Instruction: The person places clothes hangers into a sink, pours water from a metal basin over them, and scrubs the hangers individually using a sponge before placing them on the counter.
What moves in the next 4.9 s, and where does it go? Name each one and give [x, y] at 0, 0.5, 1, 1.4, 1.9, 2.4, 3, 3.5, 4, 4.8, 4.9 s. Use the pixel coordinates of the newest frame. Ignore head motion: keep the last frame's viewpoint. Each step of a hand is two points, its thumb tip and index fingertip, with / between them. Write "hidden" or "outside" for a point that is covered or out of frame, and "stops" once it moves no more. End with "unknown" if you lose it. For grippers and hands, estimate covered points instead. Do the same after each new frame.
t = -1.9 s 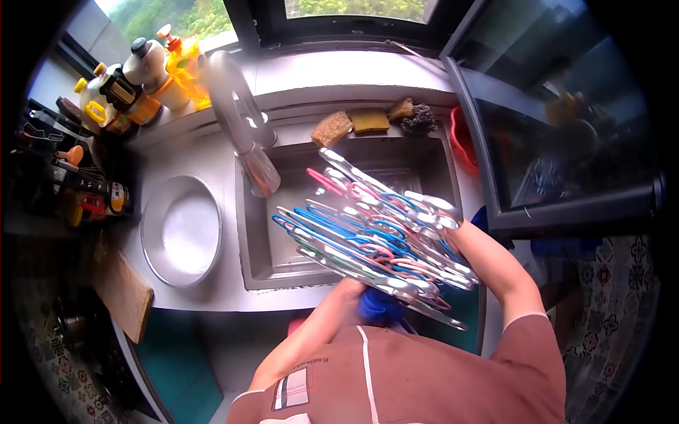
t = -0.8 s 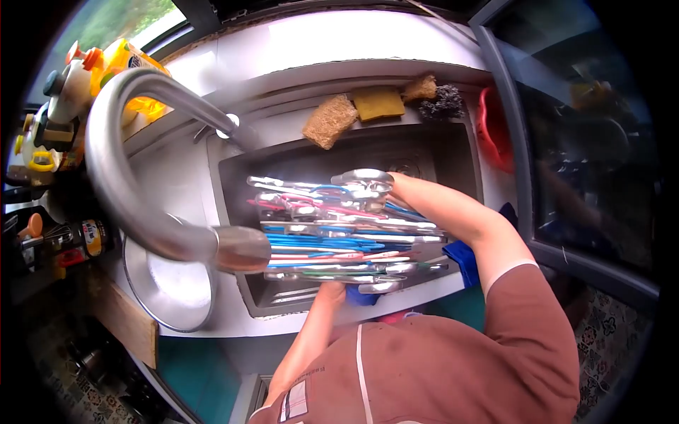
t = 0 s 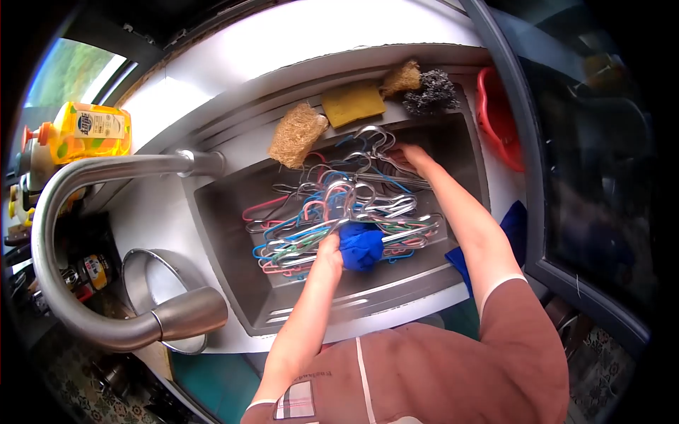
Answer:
crumpled blue cloth: [361, 246] [326, 302] [330, 315] [409, 306] [411, 320] [412, 318] [403, 315] [402, 315] [414, 332] [500, 309] [517, 304]
curved steel faucet spout: [53, 270] [53, 270] [53, 270] [101, 295] [113, 263] stops
steel faucet lever: [164, 174] [164, 174] [164, 174] [164, 174] [164, 174] [162, 167] [170, 155] [166, 167] hidden hidden hidden
left hand: [350, 222]/[367, 221] [312, 274]/[333, 267] [298, 293]/[304, 280] [168, 370]/[154, 330] [160, 254]/[165, 231] [153, 171]/[152, 163] [159, 163]/[161, 151] [244, 224]/[243, 218] [330, 262]/[329, 254] [309, 261]/[314, 253] [311, 261]/[314, 254]
right hand: [393, 144]/[388, 150] [399, 232]/[393, 224] [341, 302]/[326, 287] [443, 300]/[411, 279] [447, 320]/[416, 297] [444, 312]/[418, 299] [435, 306]/[410, 295] [432, 306]/[408, 296] [444, 332]/[424, 316] [520, 317]/[514, 300] [532, 309]/[529, 295]

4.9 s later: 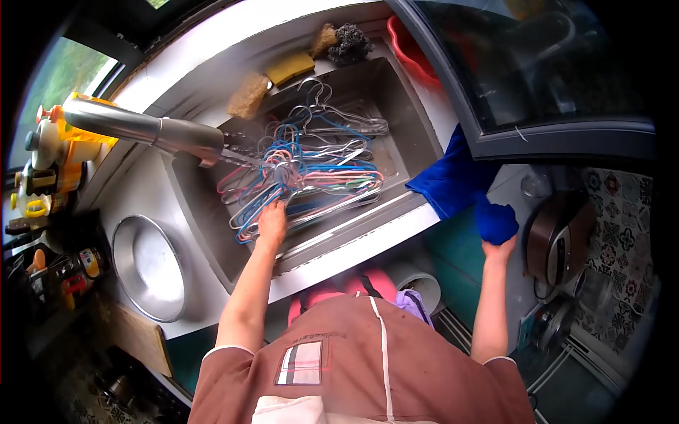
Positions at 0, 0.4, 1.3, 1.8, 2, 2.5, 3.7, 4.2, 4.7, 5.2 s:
bunch of colorful clothes hangers: [302, 170] [304, 173] [230, 204] stops
crumpled blue cloth: [495, 222] [504, 190] stops
round metal basin: [149, 268] [149, 268] [149, 268] [149, 268] [153, 267] [157, 263] [293, 205] [326, 194] [340, 189] [315, 184]
silver metal hanger: hidden hidden hidden [244, 208] [241, 210] [249, 202] hidden [204, 221] stops
left hand: [280, 212]/[282, 205] [284, 212]/[283, 207] [246, 235]/[231, 218] [147, 302]/[142, 299] [154, 304]/[160, 296] [175, 309]/[175, 302] [245, 241]/[252, 233] [277, 226]/[269, 211] [317, 238]/[322, 233] [313, 244]/[320, 238]
right hand: [513, 222]/[504, 209] [516, 196]/[508, 193] [296, 185]/[293, 181] [290, 178]/[289, 177] [287, 178]/[288, 174] [286, 180]/[291, 172] [353, 226]/[355, 199] [384, 218]/[390, 182] [349, 160]/[360, 123] [249, 172]/[259, 120]

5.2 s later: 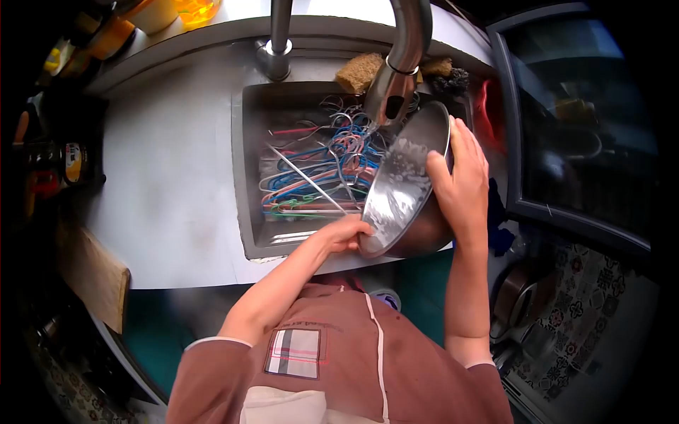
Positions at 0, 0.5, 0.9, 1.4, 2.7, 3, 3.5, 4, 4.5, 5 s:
round metal basin: [408, 182] [426, 195] [421, 195] [373, 152] [406, 167] [405, 168] [429, 192] [445, 198] [440, 227] [246, 233]
left hand: [373, 233]/[379, 229] [372, 228]/[378, 224] [357, 207]/[357, 191] [324, 153]/[307, 139] [341, 184]/[340, 175] [382, 215]/[381, 214] [394, 237]/[391, 241] [402, 236]/[404, 231] [371, 244]/[381, 228] [180, 280]/[180, 257]
right hand: [434, 157]/[453, 122] [475, 191]/[489, 163] [470, 235]/[489, 208] [414, 206]/[427, 184] [464, 199]/[483, 171] [437, 161]/[455, 129] [455, 169]/[471, 143] [480, 208]/[503, 178] [502, 272]/[518, 246] [387, 257]/[385, 234]

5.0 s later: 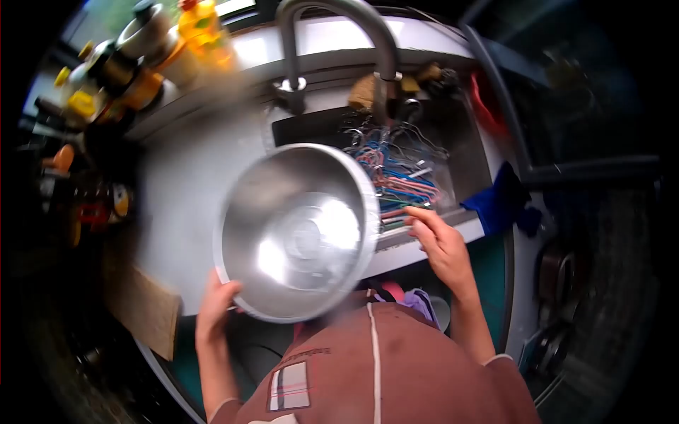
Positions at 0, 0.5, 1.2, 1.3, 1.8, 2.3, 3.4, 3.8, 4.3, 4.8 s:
round metal basin: [296, 232] [188, 186] [185, 162] stops
silver metal hanger: [341, 183] [341, 183] [347, 185] [351, 180] [376, 174] [387, 187] [388, 165] [393, 145] [419, 157] [413, 148]
left hand: [238, 283]/[236, 266] [179, 241]/[174, 240] [267, 245]/[268, 241] [302, 234]/[306, 231] [388, 155]/[394, 161] [384, 156]/[388, 157] [366, 158]/[373, 165] [368, 130]/[377, 134] [375, 134]/[382, 137] [365, 137]/[368, 139]
right hand: [416, 226]/[411, 211] [399, 242]/[401, 236] [368, 207]/[372, 206] [371, 202]/[375, 205] [397, 212]/[399, 204] [410, 227]/[407, 222] [387, 129]/[383, 143] [382, 144]/[378, 151] [385, 138]/[386, 151] [383, 132]/[384, 146]

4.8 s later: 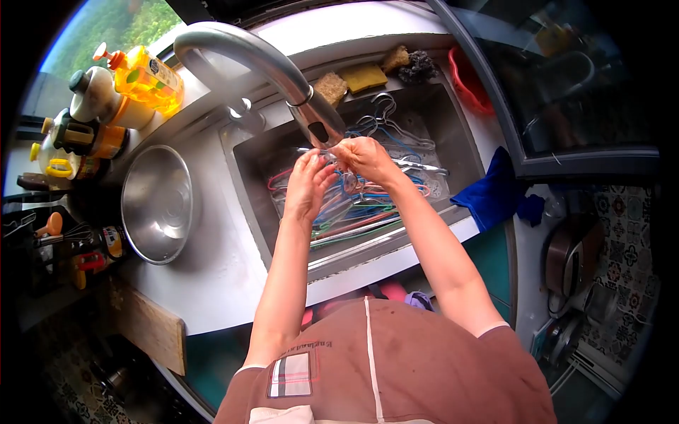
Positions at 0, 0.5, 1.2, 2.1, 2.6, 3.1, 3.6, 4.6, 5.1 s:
silver metal hanger: [371, 159] [359, 157] [360, 168] [346, 185] [370, 196] [372, 193] [367, 194] [361, 193] [345, 180]
left hand: [316, 154]/[322, 155] [302, 141]/[319, 146] [305, 156]/[301, 150] [300, 149]/[318, 153] [288, 145]/[306, 153] [300, 145]/[300, 146] [301, 145]/[311, 151] [344, 205]/[354, 213] [374, 221]/[366, 211]
right hand: [332, 147]/[339, 161] [339, 155]/[333, 147] [351, 151]/[356, 155] [371, 198]/[374, 212] [388, 183]/[391, 201] [401, 183]/[403, 203] [393, 186]/[395, 206] [349, 154]/[337, 156] [327, 152]/[318, 156]

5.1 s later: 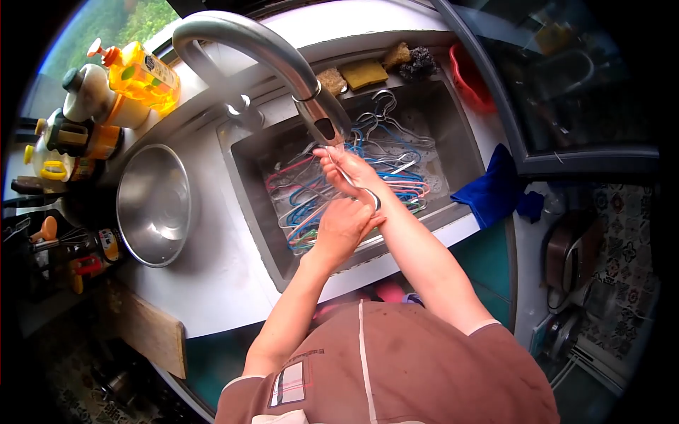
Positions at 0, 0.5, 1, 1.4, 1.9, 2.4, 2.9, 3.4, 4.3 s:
round metal basin: [154, 205] [154, 205] [154, 205] [154, 205] [154, 205] [154, 205] [154, 205] [155, 206] [291, 213]
silver metal hanger: [348, 178] [354, 158] [347, 133] [348, 137] [356, 166] [337, 212] [368, 223] [424, 220] [399, 186]
left hand: [378, 220]/[371, 210] [347, 196]/[357, 187] [224, 145]/[220, 137] [212, 114]/[207, 106] [220, 138]/[214, 127] [325, 202]/[342, 205] [270, 201]/[270, 194] [162, 255]/[165, 252] [262, 266]/[267, 251]
right hand: [329, 150]/[319, 154] [347, 153]/[347, 155] [337, 124]/[334, 124] [343, 130]/[345, 129] [347, 156]/[326, 151] [347, 216]/[327, 212] [401, 267]/[389, 256] [439, 257]/[435, 274] [378, 216]/[382, 212]

